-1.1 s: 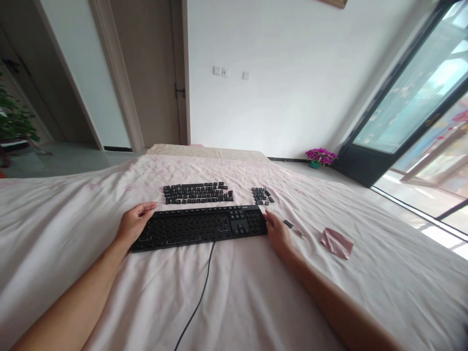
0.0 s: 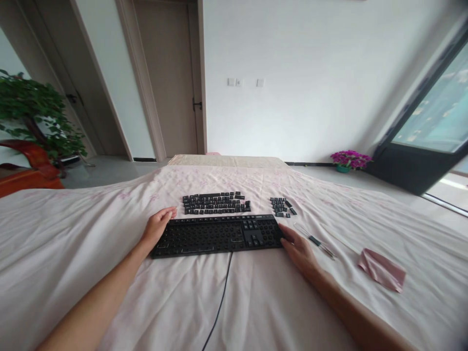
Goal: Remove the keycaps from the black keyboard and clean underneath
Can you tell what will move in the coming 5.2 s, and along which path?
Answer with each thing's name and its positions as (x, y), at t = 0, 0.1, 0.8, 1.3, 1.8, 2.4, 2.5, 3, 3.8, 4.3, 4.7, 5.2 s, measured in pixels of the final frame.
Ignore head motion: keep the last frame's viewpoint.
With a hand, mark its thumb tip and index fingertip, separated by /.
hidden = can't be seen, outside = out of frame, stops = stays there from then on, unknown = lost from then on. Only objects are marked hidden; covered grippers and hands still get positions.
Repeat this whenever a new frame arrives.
black keycap: (272, 199) (272, 199) (272, 199) (272, 198) (270, 198) (259, 212) (259, 216) (260, 220) (259, 220) (259, 220) (259, 221) hidden
right hand: (284, 239)/(279, 224) (284, 239)/(278, 225) (284, 203)/(282, 202) (274, 197)/(271, 197) (273, 198)/(272, 199) (261, 212)/(258, 211) (261, 217)/(259, 216) (262, 222)/(259, 220) (261, 220)/(262, 225) (261, 220)/(261, 227) (265, 227)/(256, 223) (281, 201)/(275, 199)

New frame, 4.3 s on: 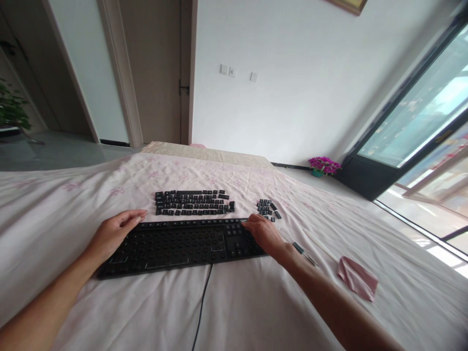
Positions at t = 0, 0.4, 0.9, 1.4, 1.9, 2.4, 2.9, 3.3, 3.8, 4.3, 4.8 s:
black keycap: hidden hidden hidden (261, 199) (260, 199) (250, 215) (249, 224) (249, 224) (251, 225) hidden hidden
right hand: (247, 226)/(245, 233) (249, 233)/(240, 228) (267, 204)/(261, 201) (266, 199)/(262, 199) (262, 200)/(261, 201) (252, 215)/(249, 216) (252, 226)/(249, 225) (251, 226)/(248, 228) (252, 237)/(245, 228) (269, 200)/(266, 200) (268, 198)/(266, 199)

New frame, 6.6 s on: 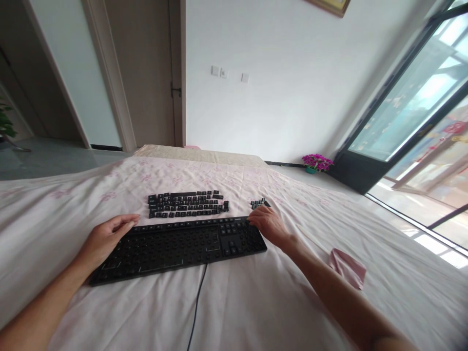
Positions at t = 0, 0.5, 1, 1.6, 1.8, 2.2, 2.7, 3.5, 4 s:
black keycap: hidden hidden hidden hidden hidden (263, 198) (262, 196) (252, 222) (253, 223)
right hand: (250, 222)/(247, 222) (249, 224)/(247, 225) (256, 232)/(245, 223) (268, 199)/(262, 197) (267, 195)/(264, 194) (264, 198)/(263, 196) (262, 195)/(261, 195) (253, 223)/(251, 222) (252, 223)/(252, 227)

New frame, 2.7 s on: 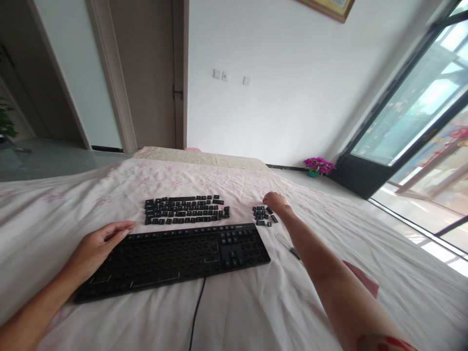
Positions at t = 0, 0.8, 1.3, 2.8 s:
black keycap: (264, 202) (254, 230) (255, 231) hidden
right hand: (264, 201)/(263, 200) (255, 231)/(253, 231) (255, 232)/(254, 236) (255, 207)/(255, 207)

